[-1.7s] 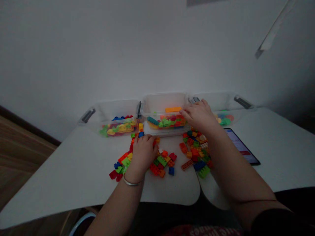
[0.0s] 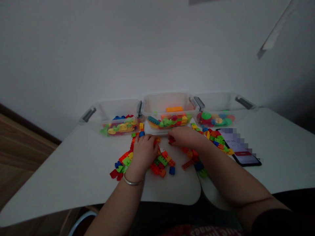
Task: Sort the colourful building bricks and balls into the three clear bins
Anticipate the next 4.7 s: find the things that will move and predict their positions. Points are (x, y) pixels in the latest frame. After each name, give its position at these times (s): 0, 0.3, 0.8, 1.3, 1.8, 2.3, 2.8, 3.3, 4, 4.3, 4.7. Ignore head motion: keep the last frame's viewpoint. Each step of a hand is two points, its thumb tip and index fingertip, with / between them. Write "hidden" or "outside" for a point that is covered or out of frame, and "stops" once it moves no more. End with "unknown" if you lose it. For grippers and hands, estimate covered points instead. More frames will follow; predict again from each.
small red brick: (171, 140) (169, 138) (169, 139) (184, 105) (182, 108) hidden hidden hidden hidden hidden hidden
small round green piece: hidden hidden hidden (170, 142) (170, 142) (170, 142) (170, 142) (167, 141) (161, 134) (157, 134) (146, 130)
left hand: (157, 144)/(156, 139) (156, 144)/(157, 138) (156, 144)/(156, 138) (155, 144)/(156, 138) (156, 144)/(157, 138) (156, 144)/(156, 138) (156, 144)/(156, 139) (156, 144)/(156, 139) (157, 137)/(158, 133) (158, 136)/(154, 132) (147, 130)/(142, 126)
right hand: (173, 143)/(171, 141) (171, 138)/(169, 141) (171, 140)/(169, 141) (185, 107)/(181, 102) (184, 107)/(181, 112) (184, 107)/(181, 107) (173, 134)/(169, 137) (169, 140)/(166, 141) (162, 138)/(159, 134) (157, 139)/(156, 134) (165, 144)/(162, 140)

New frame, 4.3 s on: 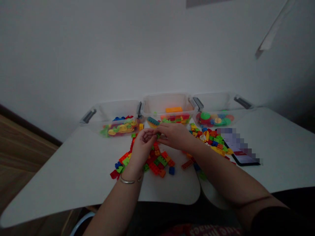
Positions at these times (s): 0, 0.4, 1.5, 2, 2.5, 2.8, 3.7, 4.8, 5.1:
small round green piece: (157, 134) (145, 130) hidden hidden hidden hidden hidden hidden hidden
small yellow brick: hidden hidden hidden hidden (164, 142) (165, 143) (183, 108) hidden hidden
left hand: (158, 136)/(154, 132) (146, 131)/(142, 127) (133, 121)/(131, 116) (151, 132)/(151, 126) (157, 144)/(159, 141) stops
right hand: (157, 139)/(156, 134) (164, 144)/(162, 140) (165, 145)/(157, 138) (164, 141)/(164, 143) (166, 140)/(168, 139) (166, 142)/(167, 140) (187, 107)/(183, 107) (186, 107)/(179, 108) (174, 123)/(169, 124)

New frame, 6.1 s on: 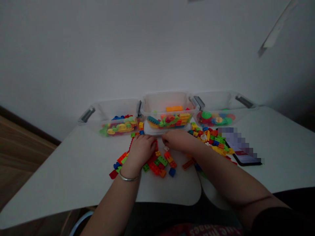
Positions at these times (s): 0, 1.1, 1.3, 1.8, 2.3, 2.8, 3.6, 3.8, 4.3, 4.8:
small white brick: (166, 148) (167, 141) (166, 127) (182, 109) hidden hidden hidden hidden hidden hidden
small orange-red brick: (170, 159) (170, 159) (170, 159) (170, 159) (170, 159) (170, 159) (166, 146) (167, 144) (168, 131) (187, 110)
right hand: (165, 143)/(166, 145) (168, 140)/(163, 142) (169, 128)/(164, 130) (185, 109)/(180, 110) (185, 106)/(179, 105) (169, 133)/(166, 134) (169, 145)/(164, 145) (167, 144)/(165, 142) (170, 131)/(164, 130) (189, 109)/(184, 108)

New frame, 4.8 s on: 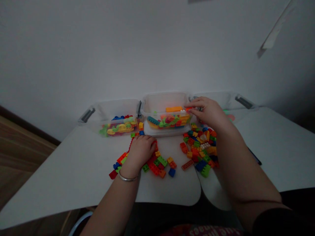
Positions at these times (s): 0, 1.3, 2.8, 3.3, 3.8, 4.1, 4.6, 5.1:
small orange brick: hidden hidden (165, 143) (165, 143) (182, 108) hidden hidden hidden
left hand: (155, 143)/(155, 143) (155, 143)/(155, 143) (151, 140)/(157, 137) (152, 141)/(156, 138) (154, 142)/(157, 139) (155, 143)/(158, 140) (141, 165)/(135, 142) (146, 165)/(140, 140)
right hand: (189, 109)/(184, 107) (173, 131)/(168, 131) (167, 142)/(163, 146) (167, 144)/(165, 143) (187, 108)/(179, 109) (187, 110)/(179, 112) (183, 110)/(178, 111) (181, 110)/(177, 112)

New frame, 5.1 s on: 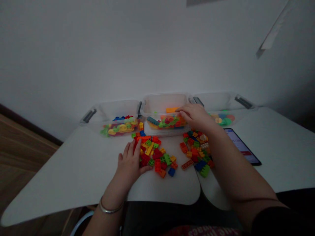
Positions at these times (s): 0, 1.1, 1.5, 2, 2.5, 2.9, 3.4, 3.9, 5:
long orange-red brick: (144, 139) (148, 140) (151, 137) stops
bunch of colourful bricks: (153, 155) (153, 152) (153, 148) (159, 144) (160, 145) (159, 147) stops
left hand: (146, 165)/(140, 141) (178, 184)/(186, 171) (173, 163)/(186, 157) (164, 151)/(165, 145) (160, 150)/(158, 145) (154, 144)/(155, 142) (148, 140)/(148, 138) (149, 141)/(149, 136) (149, 142)/(150, 136)
right hand: (181, 112)/(176, 113) (180, 113)/(176, 114) (179, 113)/(177, 114) (179, 112)/(177, 114) (178, 114)/(175, 112) (162, 139)/(162, 140) (157, 147)/(161, 145) (157, 148)/(159, 146) (211, 109)/(210, 110)

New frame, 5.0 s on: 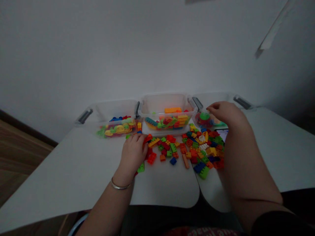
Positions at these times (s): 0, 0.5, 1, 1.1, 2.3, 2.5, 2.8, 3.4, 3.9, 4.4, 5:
flat red brick: (170, 138) (170, 138) (170, 138) (169, 137) (186, 107) (187, 113) hidden hidden hidden hidden hidden
long orange-red brick: (148, 138) (148, 138) (148, 138) (148, 138) (148, 138) (148, 138) (148, 138) (146, 139) (153, 138) (154, 137) (182, 105)
left hand: (145, 143)/(147, 137) (145, 143)/(147, 136) (145, 142)/(146, 136) (145, 142)/(146, 136) (144, 143)/(145, 136) (144, 143)/(145, 137) (145, 143)/(146, 136) (141, 141)/(139, 139) (149, 142)/(149, 139) (149, 142)/(149, 138) (145, 141)/(146, 139)
right hand: (210, 109)/(209, 110) (207, 107)/(209, 110) (175, 133)/(172, 135) (171, 135)/(170, 136) (188, 108)/(179, 106) (190, 111)/(181, 111) (182, 110)/(180, 109) (176, 114)/(172, 116) (159, 138)/(156, 135) (160, 137)/(156, 135) (190, 105)/(185, 102)

